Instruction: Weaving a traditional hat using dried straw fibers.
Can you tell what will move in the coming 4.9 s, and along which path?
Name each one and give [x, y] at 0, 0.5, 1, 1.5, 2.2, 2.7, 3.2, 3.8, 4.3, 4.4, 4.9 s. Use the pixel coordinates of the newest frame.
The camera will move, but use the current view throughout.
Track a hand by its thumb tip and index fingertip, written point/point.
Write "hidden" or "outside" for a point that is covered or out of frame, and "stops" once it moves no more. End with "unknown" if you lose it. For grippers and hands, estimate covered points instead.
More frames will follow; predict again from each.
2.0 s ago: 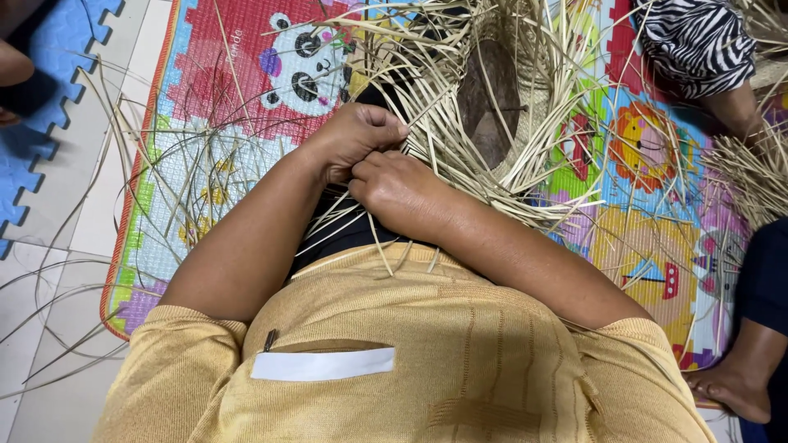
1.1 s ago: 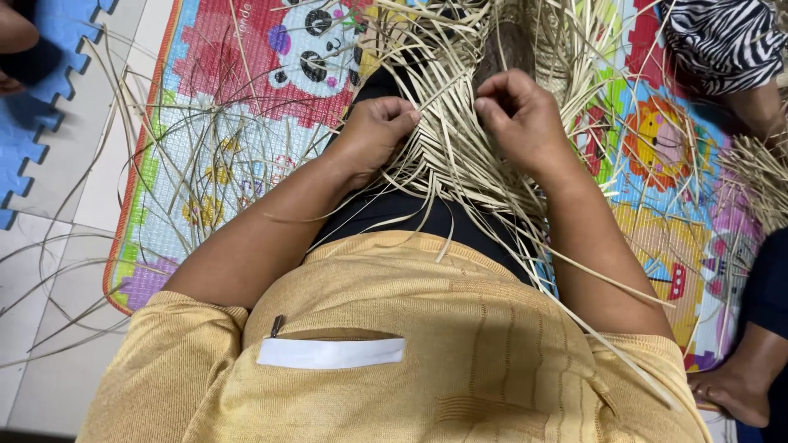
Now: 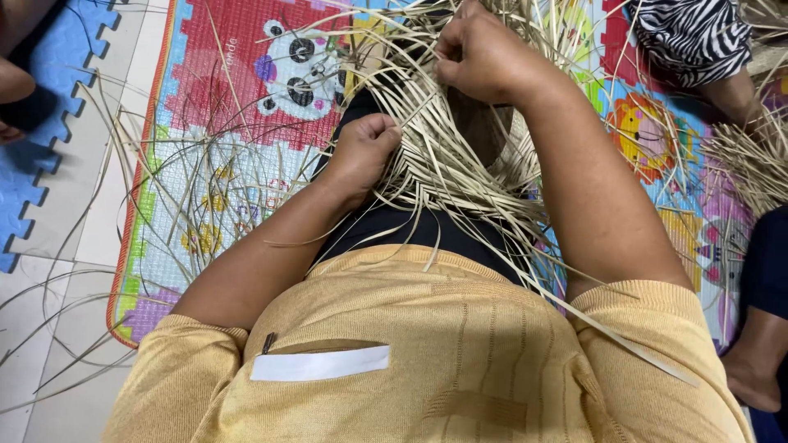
partly woven straw hat: [468, 113] [474, 117] [477, 118] [478, 126] [466, 115] [461, 115] [462, 110] [464, 113] [463, 113] [464, 119] [465, 126]
left hand: [401, 128]/[403, 136] [402, 129]/[407, 134] [404, 129]/[406, 127] [404, 129]/[408, 129] [403, 137]/[408, 133] [408, 139]/[415, 140] [406, 140]/[414, 139] [402, 141]/[409, 135] [402, 141]/[409, 140] [404, 140]/[412, 142] [404, 142]/[420, 137]
right hand: [439, 68]/[443, 63] [418, 93]/[421, 74] [434, 68]/[440, 78] [419, 92]/[435, 88] [468, 137]/[476, 92] [420, 137]/[419, 126] [414, 159]/[423, 156] [462, 118]/[462, 94] [462, 150]/[454, 88] [457, 139]/[429, 96] [407, 133]/[412, 120]

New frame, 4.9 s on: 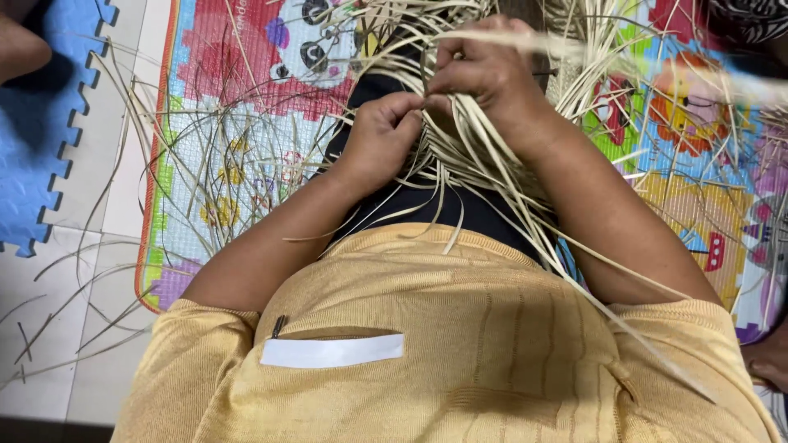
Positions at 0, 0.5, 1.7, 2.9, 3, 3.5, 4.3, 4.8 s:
partly woven straw hat: [490, 91] [490, 82] [506, 73] [497, 62] [501, 62] [500, 58] [503, 55] [506, 70]
left hand: [422, 110]/[440, 104] [416, 108]/[429, 102] [468, 52]/[433, 57] [478, 48]/[453, 55] [474, 48]/[460, 54] [480, 45]/[470, 51] [483, 30]/[457, 41] [473, 27]/[462, 37]
right hand: [425, 100]/[431, 84] [506, 92]/[482, 85] [477, 88]/[458, 54] [459, 63]/[464, 73] [466, 60]/[469, 60] [488, 54]/[482, 48] [476, 64]/[461, 51] [424, 121]/[405, 112]

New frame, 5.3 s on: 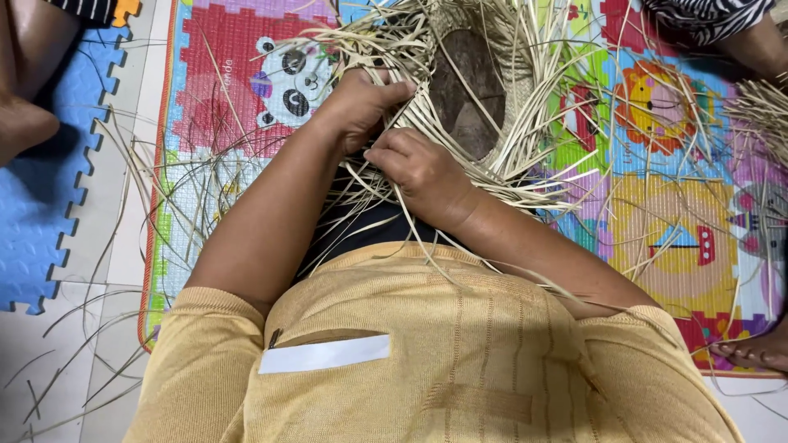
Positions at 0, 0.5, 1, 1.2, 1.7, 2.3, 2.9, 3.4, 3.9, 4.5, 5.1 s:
partly woven straw hat: [461, 105] [460, 104] [457, 101] [451, 95] [450, 94] [445, 92] [440, 93] [443, 96] [449, 95] [447, 99] [453, 104]
left hand: [415, 88]/[402, 90] [412, 104]/[405, 81] [411, 104]/[394, 106] [409, 101]/[397, 104] [410, 99]/[393, 93] [413, 99]/[398, 93] [413, 96]/[408, 101] [410, 101]/[409, 94] [414, 92]/[394, 86] [421, 91]/[405, 97] [416, 95]/[413, 91]
right hand: [382, 161]/[368, 154] [389, 162]/[369, 155] [384, 163]/[369, 155] [403, 147]/[379, 131] [442, 119]/[436, 91] [415, 100]/[403, 87] [420, 88]/[411, 86] [425, 97]/[428, 93] [439, 110]/[416, 101] [412, 62]/[397, 58] [427, 79]/[420, 69]

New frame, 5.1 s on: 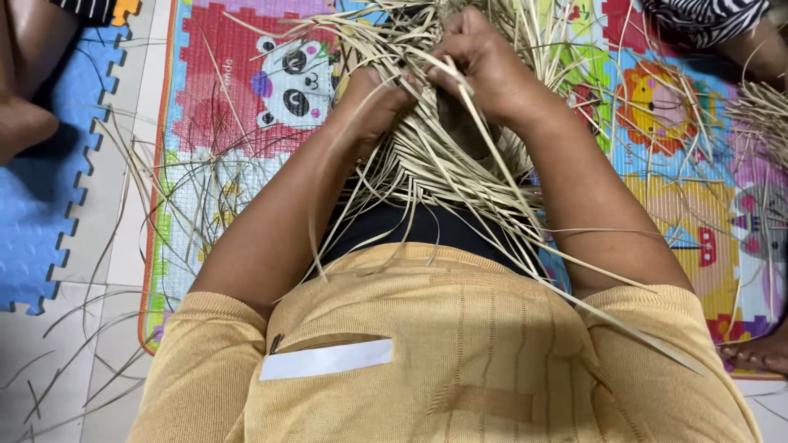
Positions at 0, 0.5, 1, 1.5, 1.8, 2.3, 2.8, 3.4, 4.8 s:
left hand: [418, 99]/[415, 96] [423, 91]/[416, 88] [428, 90]/[424, 100] [422, 91]/[409, 102] [422, 92]/[409, 97] [430, 82]/[414, 86] [439, 86]/[433, 89] [433, 84]/[435, 78] [440, 84]/[428, 83]
right hand: [429, 84]/[423, 73] [432, 87]/[422, 72] [417, 90]/[421, 73] [412, 84]/[421, 70] [418, 81]/[420, 70] [445, 103]/[431, 100] [413, 50]/[410, 41] [421, 70]/[423, 61] [420, 20]/[411, 20]

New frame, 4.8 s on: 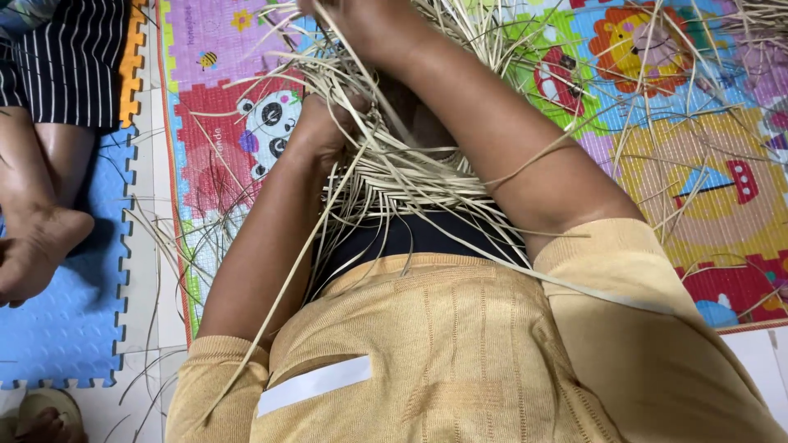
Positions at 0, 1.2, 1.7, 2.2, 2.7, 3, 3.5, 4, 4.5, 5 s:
partly woven straw hat: [409, 111] [411, 109] [413, 109] [413, 107] [409, 110] [408, 112] [411, 110] [402, 109] [398, 109] [389, 114]
left hand: [374, 100]/[368, 102] [371, 91]/[362, 92] [366, 82]/[355, 83] [375, 92]/[362, 93] [364, 84]/[353, 88] [337, 65]/[332, 65] [265, 107]/[278, 123] [342, 142]/[343, 144] [342, 140]/[334, 153] [340, 133]/[339, 132]
right hand: [334, 52]/[325, 54] [366, 82]/[362, 86] [354, 67]/[359, 67] [388, 98]/[360, 97] [438, 152]/[424, 170] [445, 166]/[444, 176] [446, 168]/[446, 177] [471, 187]/[464, 176] [608, 111]/[611, 125] [371, 132]/[369, 127]

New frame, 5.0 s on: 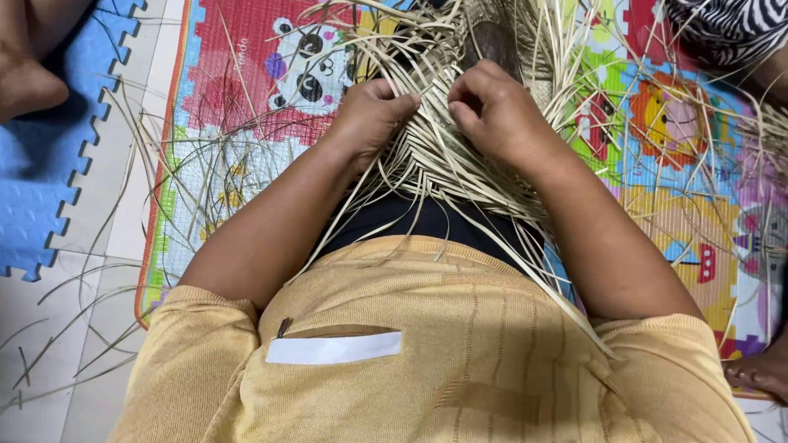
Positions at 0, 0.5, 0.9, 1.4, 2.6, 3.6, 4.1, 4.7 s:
left hand: [417, 99]/[417, 97] [419, 99]/[420, 101] [417, 101]/[416, 102] [417, 101]/[422, 99] [421, 100]/[419, 100] [427, 96]/[425, 93] [427, 90]/[427, 88] [433, 88]/[428, 72]
right hand: [452, 110]/[453, 104] [456, 120]/[452, 104] [451, 119]/[454, 99] [453, 105]/[452, 98] [412, 100]/[419, 94] [405, 76]/[410, 79] [427, 83]/[421, 73] [422, 101]/[425, 90]

